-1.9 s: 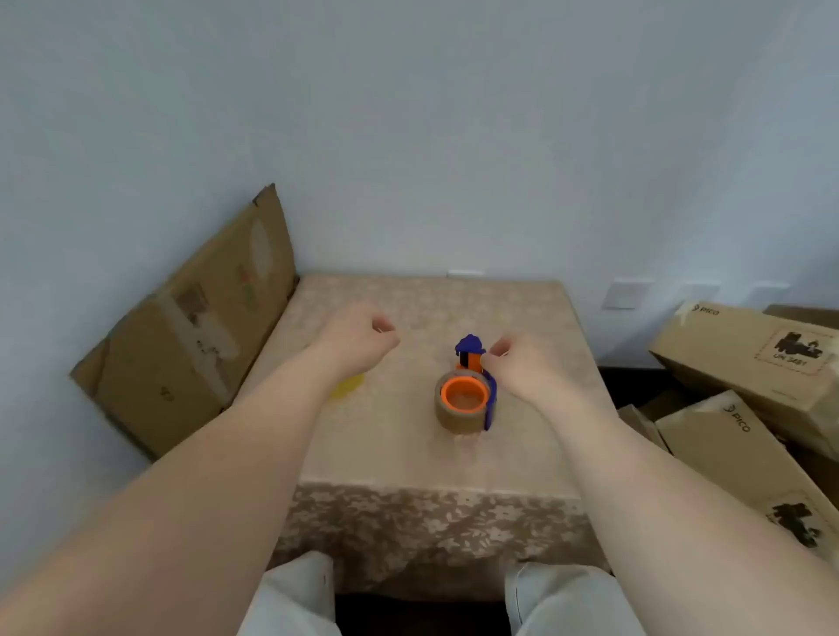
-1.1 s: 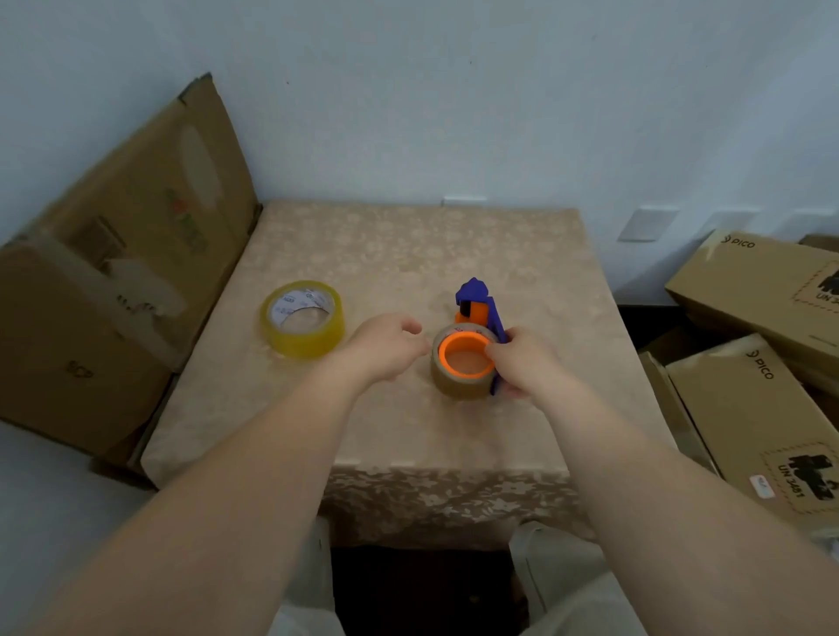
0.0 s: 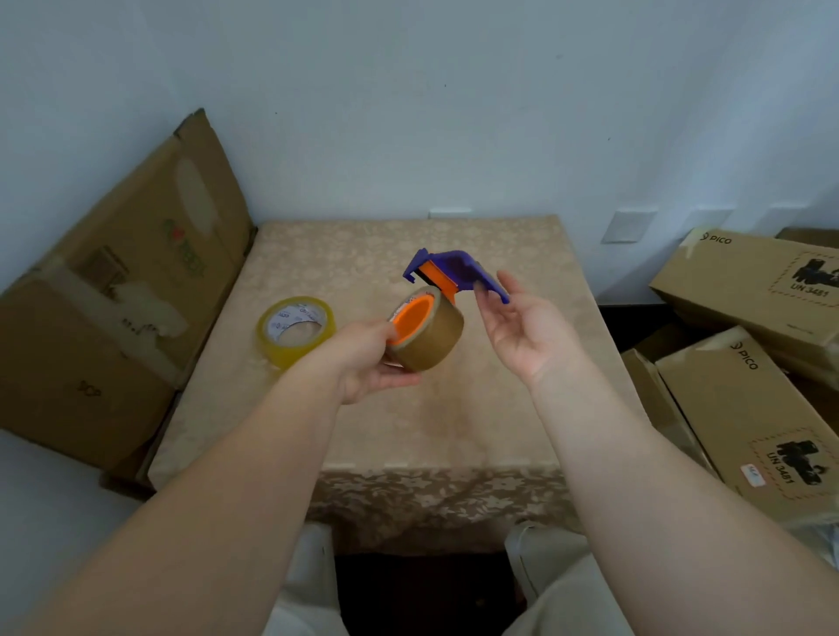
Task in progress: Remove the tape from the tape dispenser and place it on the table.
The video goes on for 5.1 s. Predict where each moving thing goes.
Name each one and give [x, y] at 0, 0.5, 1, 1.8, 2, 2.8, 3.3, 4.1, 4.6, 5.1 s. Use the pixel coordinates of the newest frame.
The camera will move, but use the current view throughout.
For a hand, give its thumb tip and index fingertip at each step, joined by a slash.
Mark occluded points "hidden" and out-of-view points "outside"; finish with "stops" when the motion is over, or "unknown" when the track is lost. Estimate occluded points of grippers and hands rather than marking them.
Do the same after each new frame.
orange and blue tape dispenser: [442, 285] [473, 290] [468, 292] [497, 291] [502, 316] [466, 328] [471, 319] stops
brown tape roll: [423, 329] [443, 339] [444, 346] [411, 294] [400, 309] [416, 329] [409, 334] [414, 232] [492, 219] [505, 215]
left hand: [400, 341]/[412, 336] [418, 347]/[437, 336] [459, 307]/[462, 330] [427, 265]/[420, 282] [418, 284]/[407, 297] [426, 303]/[424, 318] [422, 310]/[418, 325] [368, 236]/[370, 237] [421, 238]/[430, 236] [425, 237]/[432, 236]
right hand: [490, 306]/[488, 274] [469, 303]/[460, 299] [461, 314]/[458, 318] [498, 297]/[504, 283] [509, 319]/[514, 288] [431, 356]/[462, 331] [452, 344]/[456, 337] [425, 247]/[423, 248] [509, 234]/[498, 236] [497, 238]/[490, 234]

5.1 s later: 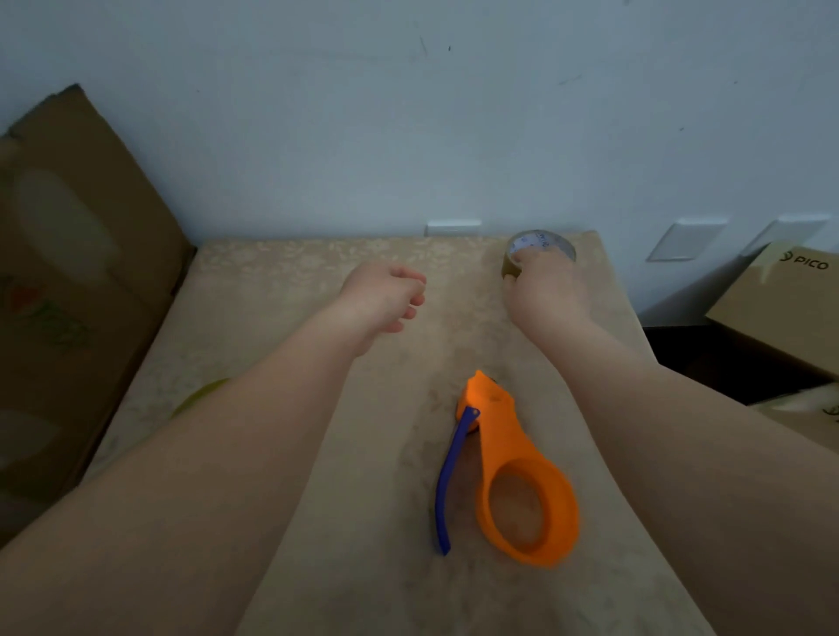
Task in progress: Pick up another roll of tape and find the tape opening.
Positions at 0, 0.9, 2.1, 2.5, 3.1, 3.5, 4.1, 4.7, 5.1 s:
brown tape roll: [539, 253] [545, 287] stops
yellowish clear tape roll: [201, 395] [251, 441] [365, 635] [384, 607] [384, 575] [378, 589] [374, 599] [340, 593] outside
left hand: [419, 285]/[429, 281] [254, 467]/[249, 450] [327, 575]/[353, 574] [360, 608]/[366, 599] [355, 566]/[374, 537] [342, 536]/[360, 533] [331, 545]/[348, 545] [269, 509]/[307, 565] [331, 627]/[340, 592]
right hand: [523, 278]/[512, 269] [337, 482]/[328, 471] [330, 563]/[319, 589] [364, 518]/[354, 564] [359, 526]/[347, 532] [354, 554]/[344, 595] [343, 583]/[337, 593] outside/[312, 633] outside/[326, 617]

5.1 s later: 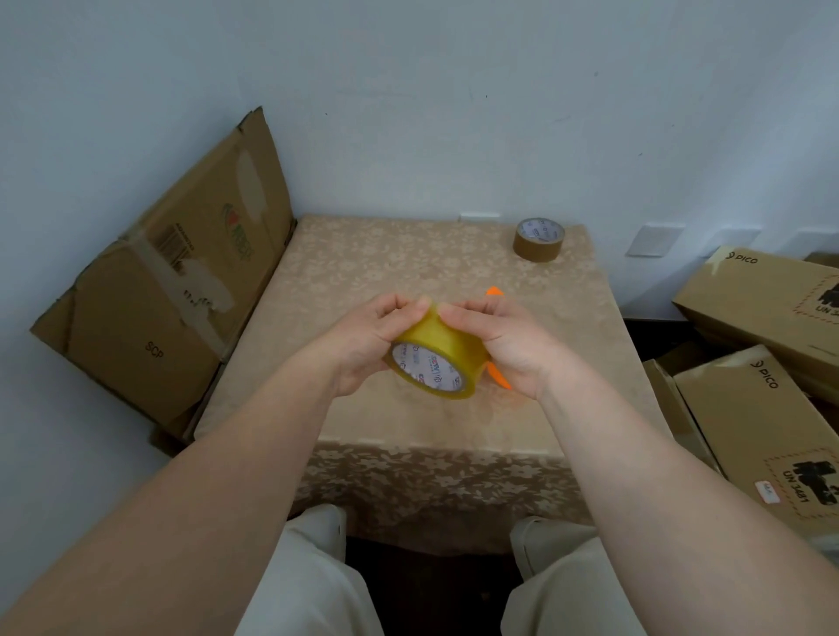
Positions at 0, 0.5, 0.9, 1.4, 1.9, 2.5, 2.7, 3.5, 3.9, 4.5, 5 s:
yellowish clear tape roll: [437, 354] [435, 346] [435, 315] [458, 321] [456, 328] [448, 336] [452, 334] [453, 325] [452, 332] [453, 323] [451, 323]
left hand: [436, 299]/[430, 315] [412, 287]/[441, 312] [426, 287]/[425, 305] [456, 313]/[427, 296] [473, 350]/[461, 266] [466, 350]/[462, 298] [467, 347]/[464, 294] [433, 324]/[445, 278] [441, 336]/[455, 280] [416, 327]/[425, 281] [418, 340]/[433, 280]
right hand: [432, 310]/[426, 319] [455, 316]/[429, 297] [455, 276]/[452, 323] [465, 291]/[444, 301] [441, 285]/[436, 294] [436, 301]/[434, 305] [437, 304]/[435, 304] [462, 289]/[461, 296] [459, 303]/[474, 310] [469, 297]/[447, 289] [471, 287]/[445, 287]

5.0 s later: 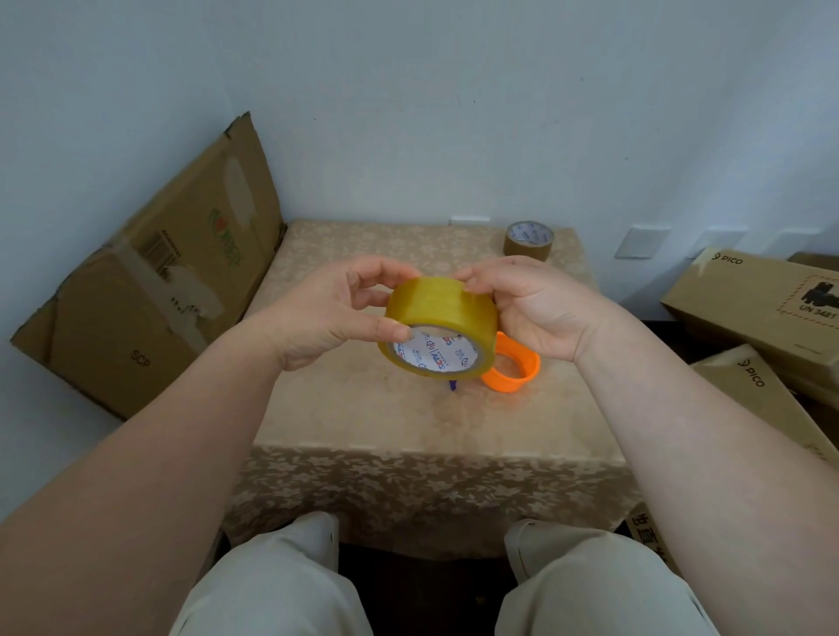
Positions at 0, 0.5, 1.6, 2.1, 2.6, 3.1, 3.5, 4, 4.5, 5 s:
yellowish clear tape roll: [439, 328] [441, 331] [443, 326] [438, 331] [423, 299] [430, 324] [425, 326] [424, 335] [426, 328] [424, 325]
left hand: [406, 346]/[421, 285] [413, 350]/[427, 290] [410, 356]/[424, 293] [410, 355]/[424, 295] [426, 338]/[407, 280] [444, 338]/[436, 253] [436, 341]/[419, 284] [426, 346]/[420, 300] [431, 342]/[419, 290] [426, 330]/[415, 285]
right hand: [459, 292]/[433, 292] [444, 292]/[452, 297] [440, 307]/[433, 301] [451, 308]/[427, 302] [428, 269]/[447, 271] [434, 281]/[420, 292] [449, 298]/[418, 304] [441, 311]/[419, 312] [444, 305]/[428, 299] [437, 287]/[430, 289]

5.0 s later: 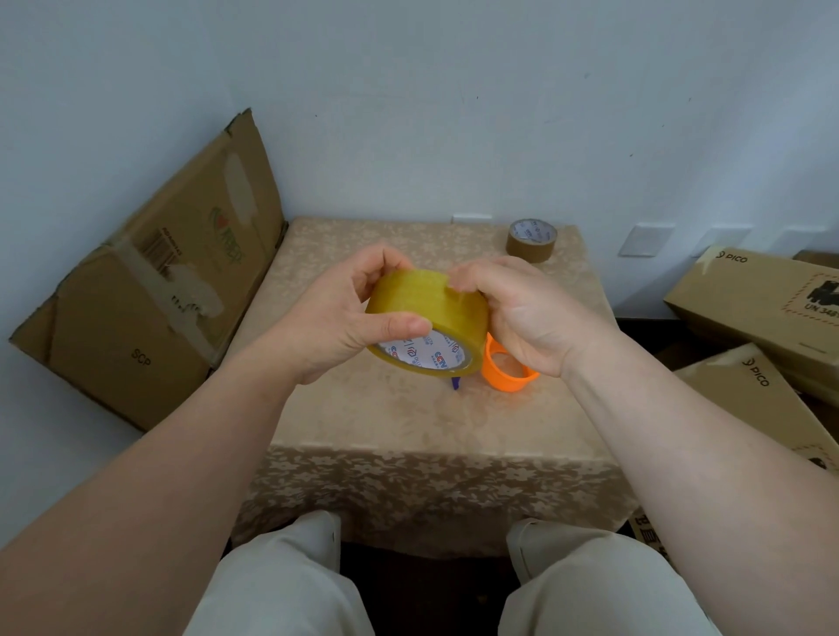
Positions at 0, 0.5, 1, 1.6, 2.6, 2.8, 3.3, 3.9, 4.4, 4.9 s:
yellowish clear tape roll: [427, 324] [430, 322] [428, 324] [402, 332] [432, 331] [443, 316] [444, 368] [450, 333] [448, 354] [450, 343]
left hand: [430, 329]/[418, 284] [432, 325]/[420, 284] [428, 329]/[421, 284] [407, 296]/[412, 282] [402, 298]/[417, 306] [391, 286]/[411, 302] [437, 334]/[451, 335] [406, 319]/[433, 312] [412, 343]/[436, 328] [414, 336]/[429, 323]
right hand: [441, 286]/[434, 288] [437, 293]/[443, 293] [454, 304]/[446, 307] [442, 295]/[410, 266] [439, 279]/[418, 282] [478, 265]/[484, 286] [417, 309]/[437, 319] [467, 273]/[445, 284] [444, 316]/[455, 324] [455, 294]/[429, 301]

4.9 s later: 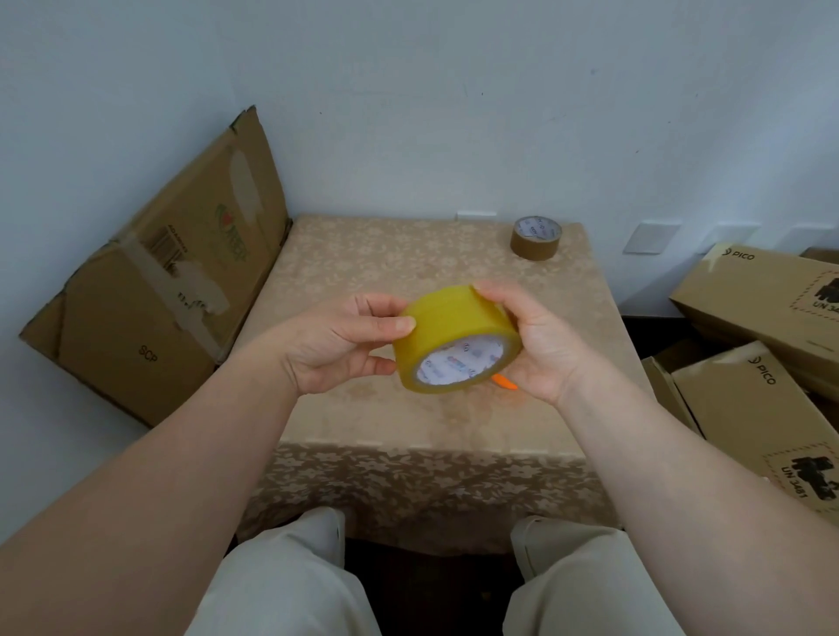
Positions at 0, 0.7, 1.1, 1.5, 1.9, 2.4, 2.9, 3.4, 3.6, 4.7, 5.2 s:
yellowish clear tape roll: [456, 340] [449, 345] [448, 344] [451, 348] [466, 351] [464, 370] [461, 387] [464, 382] [469, 371] [481, 389] [486, 364]
left hand: [421, 332]/[434, 319] [422, 330]/[446, 320] [414, 336]/[441, 323] [403, 350]/[446, 328] [429, 313]/[451, 309] [430, 311]/[440, 312] [417, 340]/[434, 333] [411, 339]/[443, 328] [423, 329]/[451, 313] [431, 357]/[450, 339] [433, 330]/[461, 295]
right hand: [462, 290]/[435, 298] [442, 313]/[465, 327] [439, 317]/[478, 324] [442, 315]/[465, 322] [461, 292]/[466, 314] [475, 308]/[479, 347] [474, 313]/[465, 365] [476, 307]/[451, 362] [484, 300]/[456, 355] [483, 314]/[465, 372] [497, 293]/[479, 356]

